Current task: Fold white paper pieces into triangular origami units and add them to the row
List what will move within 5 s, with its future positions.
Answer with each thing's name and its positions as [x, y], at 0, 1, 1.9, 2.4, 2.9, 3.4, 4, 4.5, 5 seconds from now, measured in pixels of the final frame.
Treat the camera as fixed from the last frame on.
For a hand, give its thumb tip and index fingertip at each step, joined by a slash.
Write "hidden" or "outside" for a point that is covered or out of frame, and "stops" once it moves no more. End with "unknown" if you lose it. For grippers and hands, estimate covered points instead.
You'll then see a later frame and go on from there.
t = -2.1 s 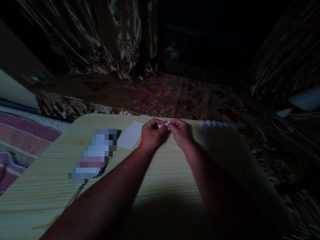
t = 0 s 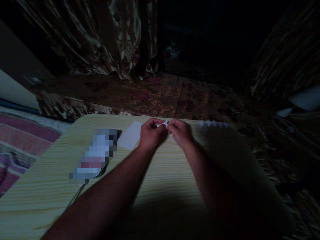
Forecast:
left hand: [166, 125]/[163, 123] [164, 124]/[161, 122] [164, 124]/[161, 122] [165, 125]/[162, 122] [166, 125]/[163, 123] [167, 127]/[165, 124] [169, 127]/[163, 118] [165, 125]/[159, 119] [161, 123]/[159, 118]

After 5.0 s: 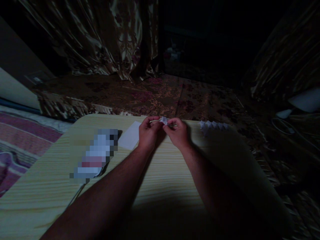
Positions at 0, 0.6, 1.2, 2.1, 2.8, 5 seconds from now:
small folded white paper origami unit: [163, 121] [164, 121] [163, 122] [163, 122] [165, 121] [216, 134]
left hand: [161, 123]/[159, 118] [159, 123]/[158, 124] [160, 122]/[160, 118] [161, 123]/[160, 120] [161, 123]/[157, 119] [170, 129]/[168, 129]
right hand: [165, 126]/[168, 124] [165, 125]/[168, 124] [164, 127]/[168, 125] [164, 126]/[168, 125] [165, 127]/[168, 123] [219, 135]/[218, 131]

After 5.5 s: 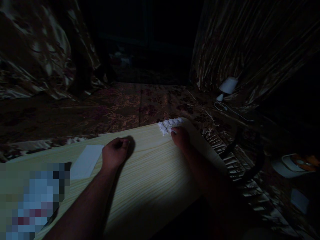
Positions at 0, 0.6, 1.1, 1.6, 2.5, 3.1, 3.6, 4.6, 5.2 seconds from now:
left hand: [128, 141]/[128, 142] [129, 141]/[128, 142] [129, 141]/[128, 142] [128, 141]/[127, 142] [129, 142]/[127, 142] [129, 142]/[128, 142] [129, 142]/[128, 142] [129, 142]/[128, 142] [117, 147]/[117, 142]
right hand: [173, 132]/[171, 129] [173, 131]/[173, 128] [170, 134]/[168, 130] [170, 135]/[168, 132] [171, 132]/[170, 129] [171, 132]/[170, 128] [169, 134]/[167, 128] [172, 133]/[169, 129] [146, 141]/[144, 140]

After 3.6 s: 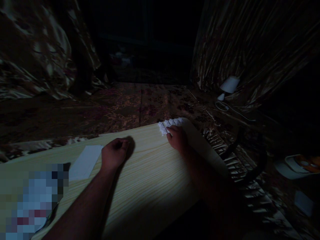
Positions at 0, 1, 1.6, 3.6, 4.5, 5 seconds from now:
rectangular white paper sheet: [85, 163] [85, 163] [85, 163] hidden [126, 146] [127, 147]
left hand: [128, 142]/[127, 143] [128, 142]/[128, 142] [117, 147]/[117, 142] unknown
right hand: [169, 134]/[167, 128] [172, 133]/[169, 129] [146, 142]/[144, 140] [132, 146]/[131, 148] [125, 141]/[127, 145] [123, 145]/[123, 147]

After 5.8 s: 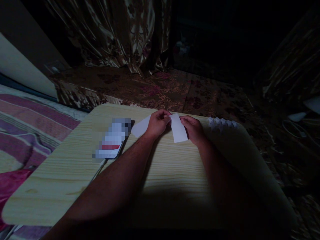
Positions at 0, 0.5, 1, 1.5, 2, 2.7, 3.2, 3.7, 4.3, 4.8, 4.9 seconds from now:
rectangular white paper sheet: [178, 128] [171, 129] [176, 124] [175, 126] [173, 128] [171, 129] [171, 127] [173, 126] [176, 124] stops
right hand: [182, 119]/[178, 119] [178, 123]/[178, 122] [181, 119]/[185, 122] [180, 120]/[182, 122] [178, 122]/[178, 122] [178, 122]/[176, 120] [179, 120]/[177, 118] [181, 119]/[180, 116] [184, 117]/[185, 117] stops

